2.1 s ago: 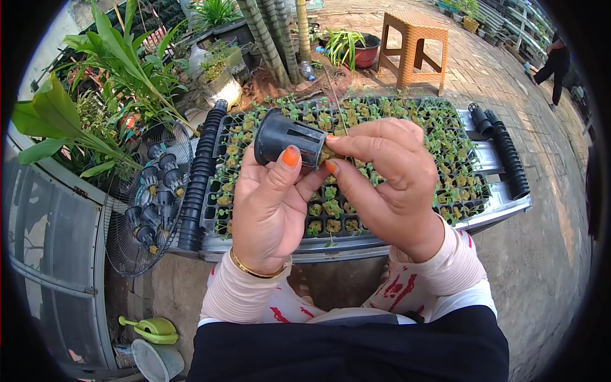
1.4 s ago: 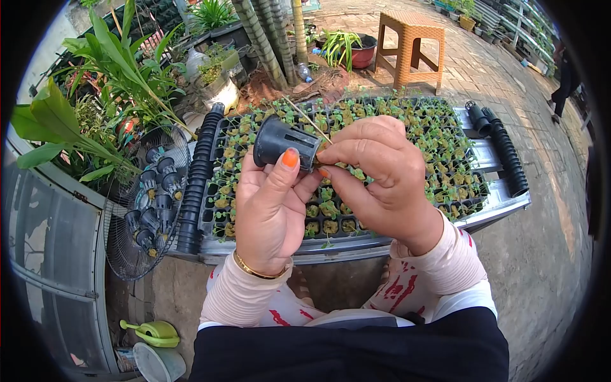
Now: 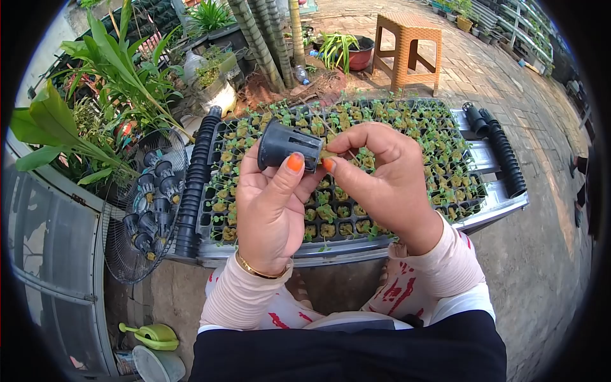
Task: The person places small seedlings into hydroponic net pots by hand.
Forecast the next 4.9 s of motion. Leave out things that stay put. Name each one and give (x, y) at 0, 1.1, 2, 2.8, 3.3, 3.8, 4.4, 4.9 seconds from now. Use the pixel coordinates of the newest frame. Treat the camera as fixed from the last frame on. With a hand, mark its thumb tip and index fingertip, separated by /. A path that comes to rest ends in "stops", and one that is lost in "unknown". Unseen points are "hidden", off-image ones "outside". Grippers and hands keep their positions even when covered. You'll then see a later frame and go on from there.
black plastic net pot: (289, 147) (285, 147) (290, 150) (318, 174) (347, 140) (337, 148) stops
seedling in rockwool plug: (327, 156) (322, 161) (323, 165) (314, 162) (327, 173) (319, 179) (323, 181) (323, 183)
thin wooden stick: (327, 119) (331, 117) hidden (328, 99) hidden hidden hidden hidden
left hand: (293, 159)/(281, 137) (287, 163)/(276, 132) (298, 172)/(268, 118) (327, 186)/(286, 127) (323, 185)/(298, 149) (319, 184)/(304, 168) (316, 191)/(308, 173) (319, 190)/(309, 175)
right hand: (335, 166)/(338, 150) (337, 174)/(337, 158) (339, 173)/(338, 160) (338, 210)/(333, 139) (374, 125)/(361, 115) (365, 127)/(351, 127) (367, 127)/(354, 129) (359, 128)/(351, 129)

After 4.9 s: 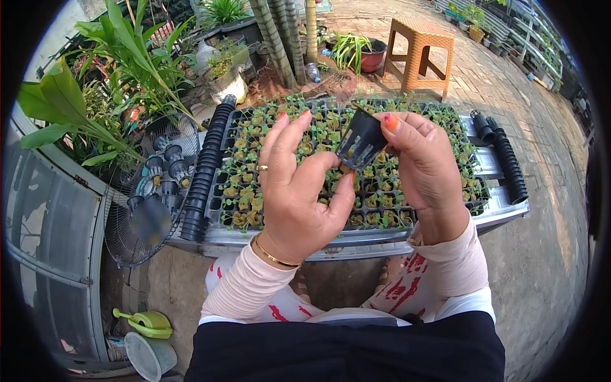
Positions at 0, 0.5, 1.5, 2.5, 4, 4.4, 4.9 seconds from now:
black plastic net pot: (363, 139) (203, 130) (174, 154) hidden hidden hidden hidden
seedling in rockwool plug: (346, 169) (185, 171) hidden hidden hidden hidden hidden
black plastic net pot: hidden hidden hidden hidden (536, 192) (508, 116) (188, 80)
black plastic net pot: hidden hidden hidden hidden (540, 208) (516, 199) (498, 197)
left hand: (339, 177)/(332, 161) (148, 157)/(152, 124) (160, 161)/(145, 149) (512, 170)/(517, 153) (541, 196)/(530, 172) (523, 116)/(505, 86) (169, 68)/(177, 47)
right hand: (385, 119)/(374, 121) (160, 127)/(189, 126) (168, 146)/(185, 133) (519, 191)/(534, 182) (537, 215)/(544, 198) (508, 209)/(521, 192) (495, 205)/(515, 196)

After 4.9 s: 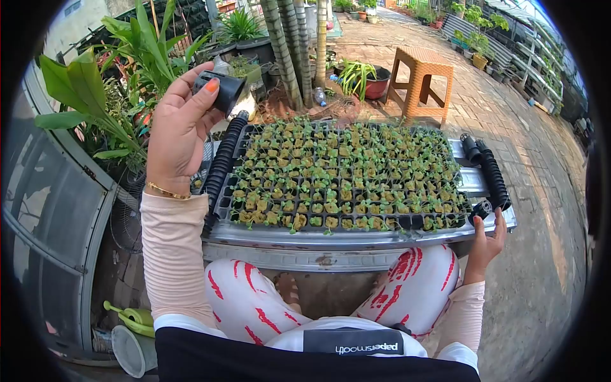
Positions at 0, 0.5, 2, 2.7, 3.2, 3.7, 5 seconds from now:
thin wooden stick: hidden (351, 91) hidden hidden (262, 105) (301, 95) (374, 111)
black plastic net pot: (219, 92) (184, 144) hidden hidden hidden (234, 123) (320, 162)
seedling in rockwool plug: hidden hidden hidden (261, 123) (243, 119) (266, 98) (382, 124)
left hand: (207, 81)/(212, 65) (173, 130)/(187, 118) (248, 140)/(249, 132) (249, 136)/(251, 132) (236, 122)/(235, 118) (250, 99)/(257, 100) (335, 132)/(337, 117)
right hand: (478, 217)/(498, 209) (376, 104)/(364, 88) (271, 116)/(269, 118) (274, 117)/(274, 120) (277, 95)/(277, 95) (342, 94)/(329, 89) (396, 125)/(381, 122)

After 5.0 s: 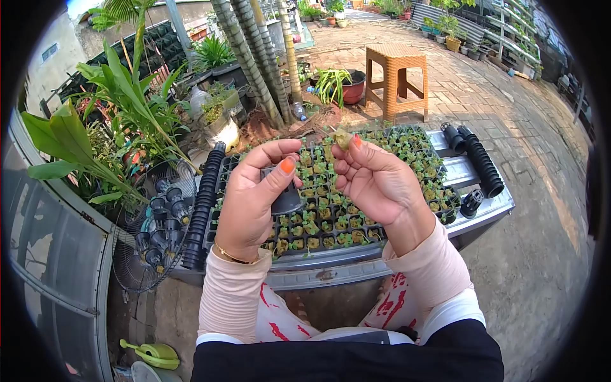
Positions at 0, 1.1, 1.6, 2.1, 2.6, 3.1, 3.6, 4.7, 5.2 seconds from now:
thin wooden stick: (332, 129) (319, 136) (317, 130) hidden hidden hidden (323, 132) (315, 153) (293, 168)
black plastic net pot: (283, 193) (283, 214) (284, 213) (188, 203) (195, 235) (197, 220) (255, 180) (270, 191) (264, 190)
seedling in rockwool plug: (343, 140) (305, 173) (309, 174) (327, 157) (324, 152) (342, 140) (319, 168) (306, 197) (293, 204)
left hand: (290, 162)/(295, 143) (281, 185)/(287, 174) (283, 185)/(284, 181) (203, 191)/(199, 191) (202, 218)/(194, 216) (196, 197)/(191, 180) (228, 181)/(236, 164) (276, 204)/(260, 169) (272, 204)/(255, 170)
right hand: (357, 139)/(342, 138) (311, 186)/(314, 165) (316, 186)/(314, 167) (335, 156)/(325, 147) (335, 150)/(322, 147) (357, 134)/(327, 147) (319, 180)/(323, 153) (315, 209)/(307, 192) (307, 216)/(297, 200)

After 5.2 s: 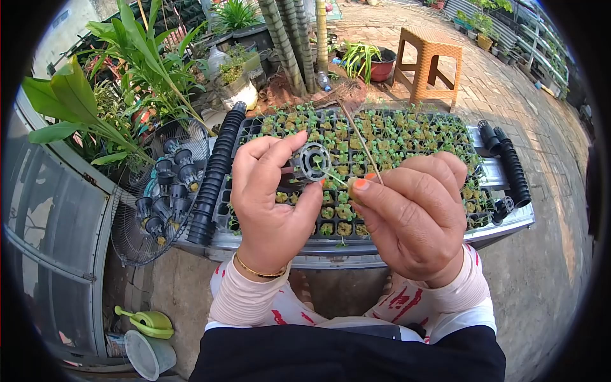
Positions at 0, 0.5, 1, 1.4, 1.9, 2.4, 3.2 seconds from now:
thin wooden stick: (361, 141) (358, 129) (358, 128) (351, 135) (371, 130) (344, 152) (352, 141)
black plastic net pot: (308, 163) (321, 175) (330, 177) (338, 181) (337, 181) (339, 189) hidden
left hand: (313, 181)/(303, 135) (320, 190)/(333, 149) (326, 192)/(335, 151) (333, 194)/(339, 163) (328, 196)/(342, 163) (336, 206)/(348, 168) unknown
right hand: (366, 204)/(366, 185) (366, 193)/(362, 173) (367, 188)/(365, 169) (369, 190)/(369, 178) (367, 192)/(374, 170) (363, 209)/(370, 184) (375, 192)/(375, 178)

